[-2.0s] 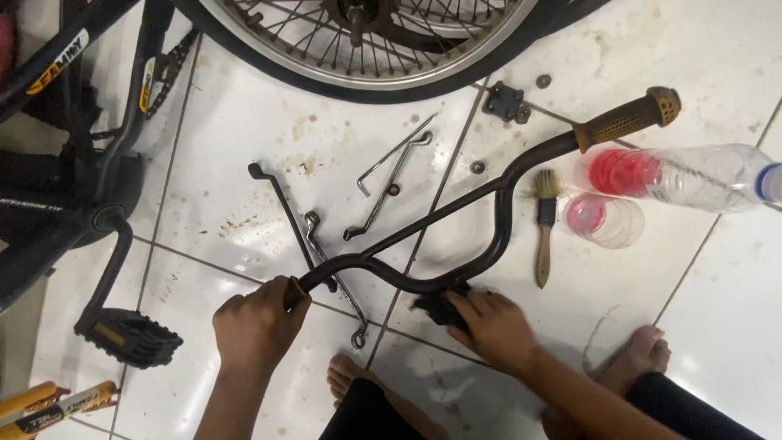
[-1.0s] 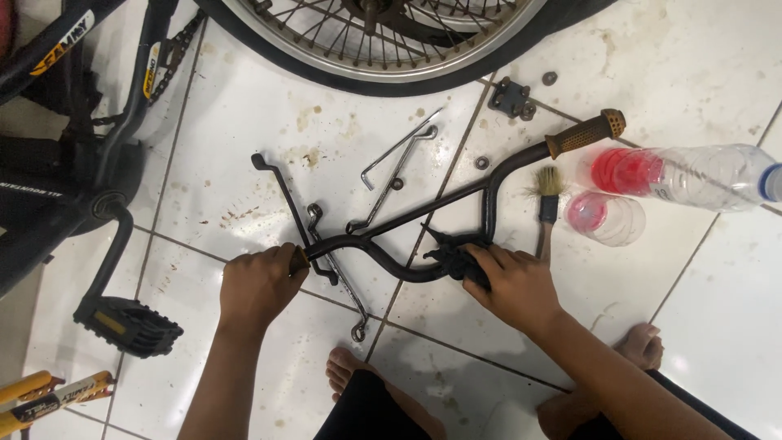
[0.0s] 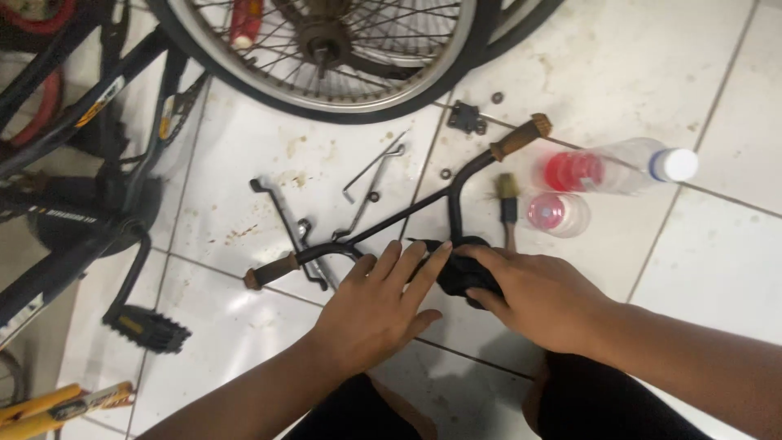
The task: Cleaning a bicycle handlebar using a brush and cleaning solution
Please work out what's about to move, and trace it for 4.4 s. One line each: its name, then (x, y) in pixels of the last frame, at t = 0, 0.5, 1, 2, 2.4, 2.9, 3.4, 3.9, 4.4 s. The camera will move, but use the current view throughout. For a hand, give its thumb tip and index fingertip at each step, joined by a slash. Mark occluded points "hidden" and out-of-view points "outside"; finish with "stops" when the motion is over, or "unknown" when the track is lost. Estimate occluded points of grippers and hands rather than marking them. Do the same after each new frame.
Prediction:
black cloth rag: (462, 274) (454, 297) stops
wooden-handled paintbrush: (508, 216) (510, 220) (506, 225) (597, 250) (585, 229) (581, 223) (604, 219) (594, 227) (591, 229)
left hand: (443, 313)/(447, 245) (445, 286)/(443, 274) (447, 303)/(446, 284) (473, 290)/(470, 273) (509, 258)/(520, 229) (549, 243)/(555, 192) (543, 243)/(549, 189) (467, 278)/(460, 226) (459, 279)/(457, 236)
right hand: (469, 295)/(459, 249) (507, 273)/(507, 256) (507, 258)/(524, 261) (626, 299)/(626, 268) (604, 266)/(599, 243) (588, 242)/(584, 223) (614, 233)/(615, 223) (609, 240)/(600, 239) (603, 246)/(592, 240)

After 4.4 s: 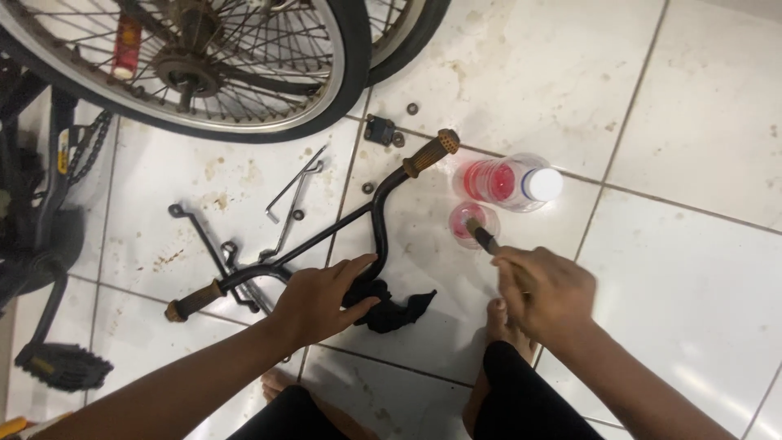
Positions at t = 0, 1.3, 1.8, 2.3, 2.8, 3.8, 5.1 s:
black cloth rag: (393, 310) (393, 310) (393, 310) (393, 310) (393, 310) (393, 310) (410, 315)
wooden-handled paintbrush: (491, 247) (471, 256) (404, 211) (391, 219) (405, 207) (390, 233) (380, 238)
left hand: (375, 300)/(374, 256) (341, 313)/(344, 289) (232, 320)/(224, 277) (208, 312)/(206, 301) (204, 304)/(202, 308) (310, 328)/(325, 301) (362, 344)/(382, 301)
right hand: (501, 265)/(493, 258) (503, 297)/(489, 289) (407, 247)/(406, 235) (398, 257)/(397, 245) (413, 248)/(406, 237) (407, 271)/(400, 261) (395, 279)/(393, 270)

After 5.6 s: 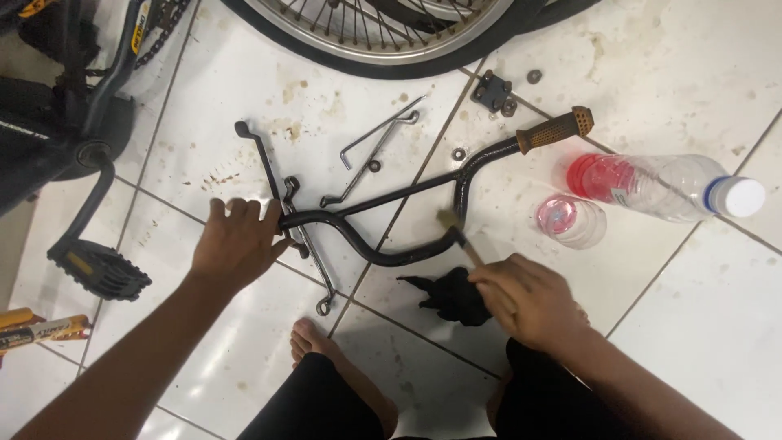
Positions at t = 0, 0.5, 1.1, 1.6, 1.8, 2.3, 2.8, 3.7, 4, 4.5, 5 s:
wooden-handled paintbrush: (468, 248) (464, 250) (481, 220) (479, 218) (476, 219) (480, 213) (492, 206) (481, 207) (471, 218) (468, 219) (507, 194)
left hand: (288, 248)/(269, 209) (288, 246)/(269, 229) (288, 238)/(266, 221) (289, 237)/(267, 221) (289, 235)/(268, 224) (287, 241)/(268, 219) (285, 242)/(266, 218) (289, 236)/(265, 222) (286, 238)/(268, 216) (278, 245)/(267, 227) (272, 246)/(263, 229)
right hand: (478, 285)/(471, 276) (479, 284)/(470, 276) (499, 262)/(490, 245) (497, 259)/(486, 244) (493, 260)/(488, 251) (479, 253)/(480, 247) (493, 249)/(489, 242) (486, 256)/(481, 238) (471, 260)/(469, 248) (475, 260)/(470, 251) (505, 246)/(501, 237)

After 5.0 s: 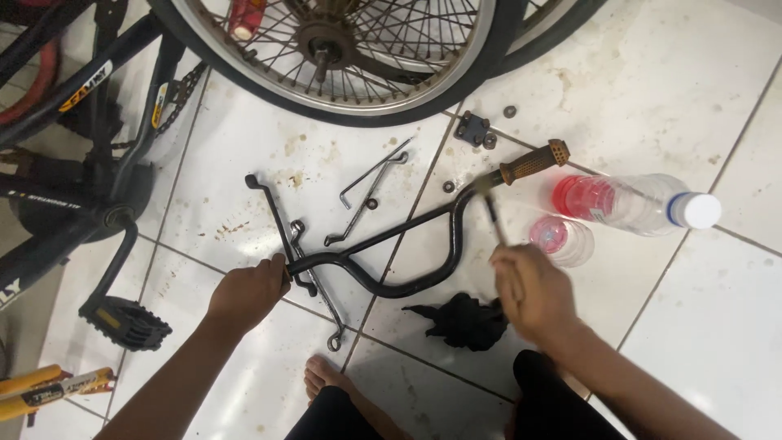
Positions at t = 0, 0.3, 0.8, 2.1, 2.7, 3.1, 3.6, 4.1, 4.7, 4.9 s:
wooden-handled paintbrush: (495, 220) (467, 241) (493, 218) (506, 209) (460, 236) (468, 230) (497, 212) (493, 216) stops
right hand: (499, 269)/(494, 261) (473, 279)/(466, 273) (491, 267)/(485, 252) (495, 252)/(499, 237) (457, 276)/(456, 265) (467, 272)/(463, 259) (492, 257)/(494, 242) (482, 261)/(484, 246) (483, 267)/(483, 250) (476, 271)/(480, 255)

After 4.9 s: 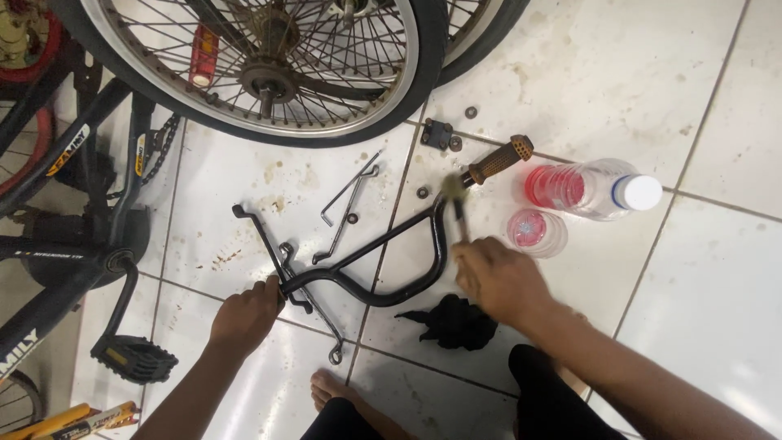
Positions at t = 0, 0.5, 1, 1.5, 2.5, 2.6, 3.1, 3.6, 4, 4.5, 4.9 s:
wooden-handled paintbrush: (462, 221) (443, 240) (471, 214) (469, 218) (425, 253) (414, 261) (403, 265) (426, 279) (374, 277) (349, 282) (352, 278)
right hand: (456, 275)/(458, 258) (447, 285)/(443, 271) (471, 260)/(471, 246) (467, 267)/(465, 253) (431, 292)/(425, 278) (425, 296)/(415, 283) (419, 296)/(409, 287) (436, 305)/(445, 298) (358, 287)/(375, 296) (340, 310)/(355, 321) (347, 306)/(358, 317)

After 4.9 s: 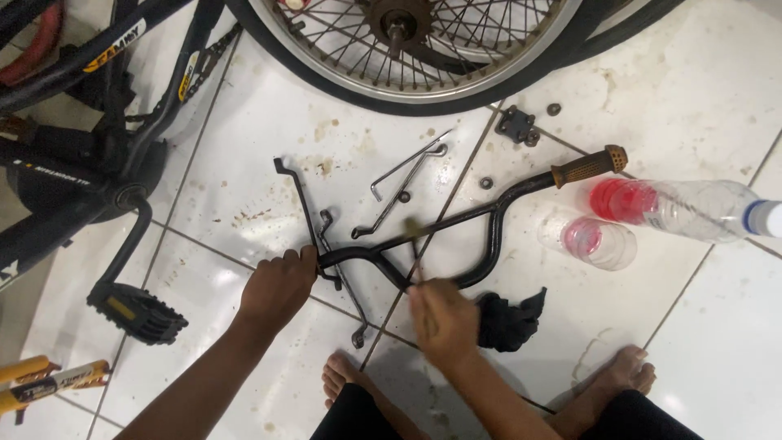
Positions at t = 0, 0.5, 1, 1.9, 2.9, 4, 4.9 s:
wooden-handled paintbrush: (419, 263) (414, 273) (384, 285) (353, 286) (369, 273) (409, 294) (414, 295)
left hand: (308, 264)/(302, 261) (310, 266)/(301, 266) (294, 265)/(298, 269) (296, 268)/(296, 277) (295, 265)/(297, 275) (287, 265)/(296, 275) (296, 265)/(297, 277)
right hand: (413, 292)/(418, 306) (418, 305)/(417, 323) (393, 312)/(398, 340) (375, 286)/(371, 327) (374, 264)/(373, 301) (416, 314)/(428, 327) (425, 299)/(441, 331)

